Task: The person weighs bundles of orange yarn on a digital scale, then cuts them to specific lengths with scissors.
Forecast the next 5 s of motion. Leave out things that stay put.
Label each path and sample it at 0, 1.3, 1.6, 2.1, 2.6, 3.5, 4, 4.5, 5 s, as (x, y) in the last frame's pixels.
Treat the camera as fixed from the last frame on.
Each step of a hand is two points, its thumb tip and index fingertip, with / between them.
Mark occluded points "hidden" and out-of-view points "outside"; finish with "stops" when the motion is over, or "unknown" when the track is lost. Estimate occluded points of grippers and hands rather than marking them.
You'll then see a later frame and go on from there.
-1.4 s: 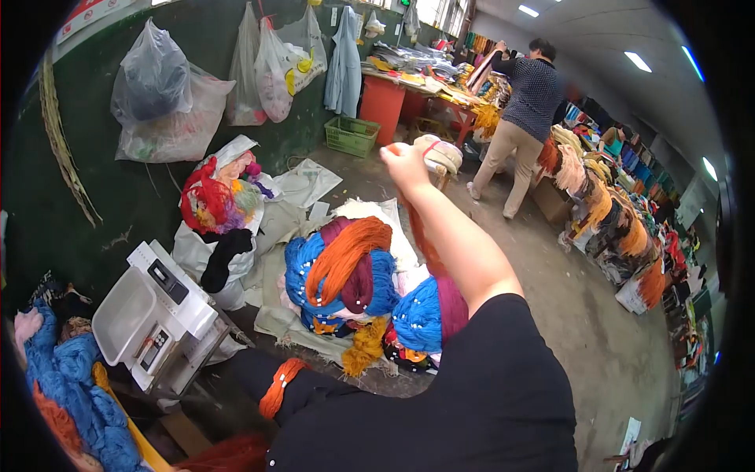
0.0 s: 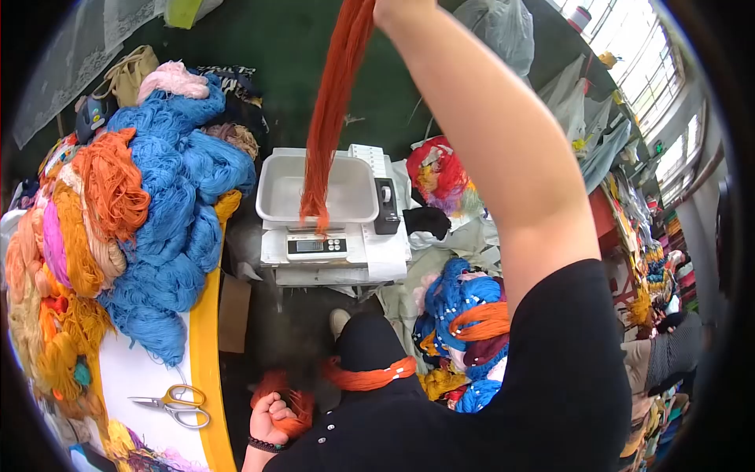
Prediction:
large orange yarn bundle: (287, 404) (298, 399) (318, 397) (344, 421) (326, 423) (324, 381) (312, 364) (309, 364) (299, 372)
thin orange yarn skein: (334, 100) (308, 200) stops
left hand: (271, 395)/(271, 399) (277, 390)/(278, 394) (306, 394)/(321, 392) (334, 422)/(341, 391) (336, 423)/(342, 405) (319, 381)/(327, 379) (311, 369)/(318, 367) (306, 369)/(310, 367) (303, 373)/(307, 371)
right hand: outside (325, 337)/(327, 338) (333, 426)/(312, 403) (338, 435)/(339, 421) (353, 421)/(350, 422) (387, 248)/(386, 245) (378, 238)/(378, 233) (373, 236)/(372, 236) (374, 236)/(372, 234)

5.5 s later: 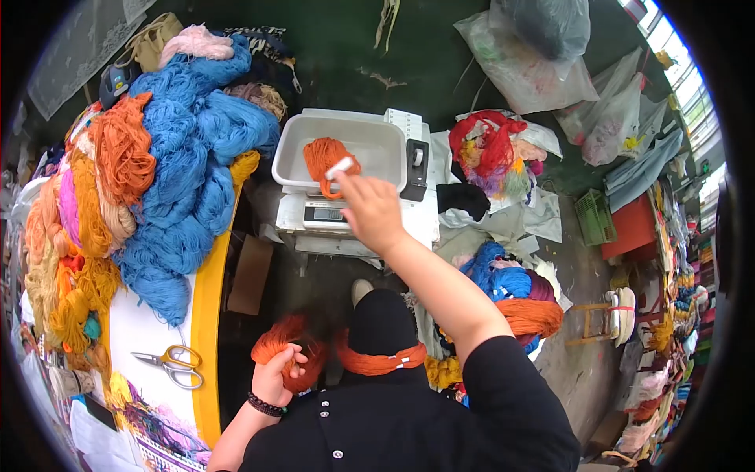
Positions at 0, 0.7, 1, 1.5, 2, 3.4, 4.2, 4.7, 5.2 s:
large orange yarn bundle: (278, 372) (253, 411) (299, 415) (282, 389) (269, 421) (248, 367) (259, 338) (261, 332) (247, 330)
thin orange yarn skein: (327, 162) (328, 309) hidden hidden hidden hidden hidden hidden hidden
small white label: (339, 168) (272, 446) (306, 445) (339, 419) (334, 465) hidden hidden hidden (293, 308)
right hand: (349, 206)/(340, 174) (327, 466)/(279, 452) (357, 467)/(317, 451) (343, 455)/(339, 416) (354, 454)/(346, 449) (373, 318)/(375, 315) (352, 313)/(361, 306) (355, 314)/(358, 308) (299, 301)/(300, 299)

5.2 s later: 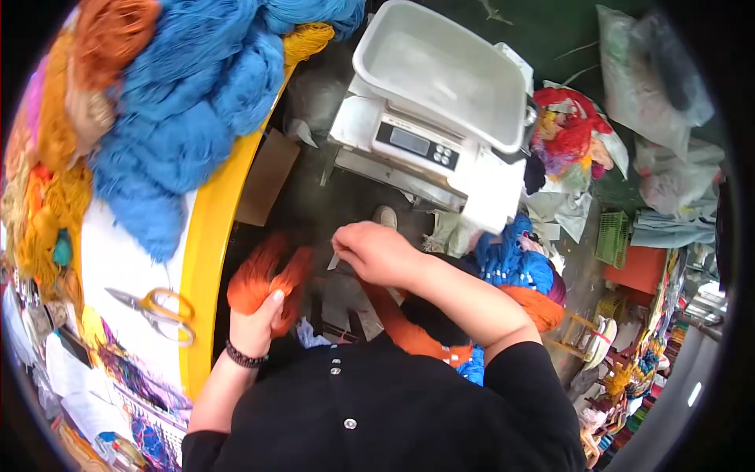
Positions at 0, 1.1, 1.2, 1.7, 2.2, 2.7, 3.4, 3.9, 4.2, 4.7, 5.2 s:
large orange yarn bundle: (264, 283) outside outside outside (279, 458) (282, 457) (294, 446) (295, 412) (294, 386) (314, 369) (311, 359)
orange yarn skein with white tags: (407, 330) (407, 330) (407, 330) (407, 330) (407, 330) (407, 330) (407, 330) (432, 289) (414, 292) (391, 323) (535, 441)
small white label: (334, 261) (325, 466) outside outside (334, 457) (338, 444) hidden hidden hidden hidden hidden
left hand: (278, 295)/(279, 281) outside outside outside (324, 461)/(319, 456) (324, 457)/(321, 454) (332, 453)/(329, 446) (304, 419)/(308, 400) (307, 399)/(315, 379) (290, 360)/(302, 346) (289, 336)/(302, 332)
right hand: (345, 254)/(347, 250) (331, 468)/(340, 464) outside outside/(327, 471) (344, 465)/(334, 459) (338, 448)/(336, 443) (346, 452)/(342, 447) (561, 374)/(563, 365) (498, 354)/(505, 348) (453, 403)/(454, 397) outside/(583, 471)

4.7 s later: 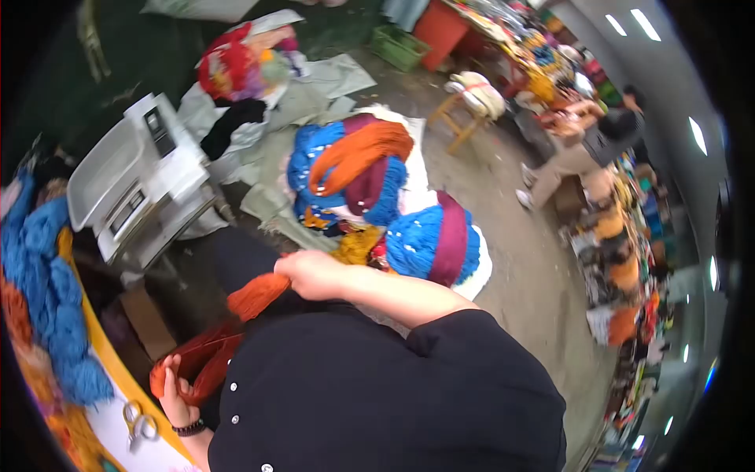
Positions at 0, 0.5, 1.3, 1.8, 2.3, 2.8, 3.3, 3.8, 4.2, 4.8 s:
large orange yarn bundle: (195, 366) (191, 362) (168, 380) (140, 410) (148, 419) (152, 426) outside outside outside outside
orange yarn skein with white tags: (257, 295) (490, 199) (446, 243) hidden hidden hidden hidden hidden hidden hidden
left hand: (165, 369)/(168, 357) (148, 355)/(154, 348) (106, 395)/(107, 383) (143, 402)/(136, 379) (153, 402)/(138, 385) (151, 411)/(140, 398) outside outside outside outside
right hand: (296, 281)/(288, 276) (578, 155)/(571, 139) (326, 261)/(326, 255) (140, 372)/(144, 371) (141, 401)/(151, 409) (140, 401)/(150, 405) outside unknown

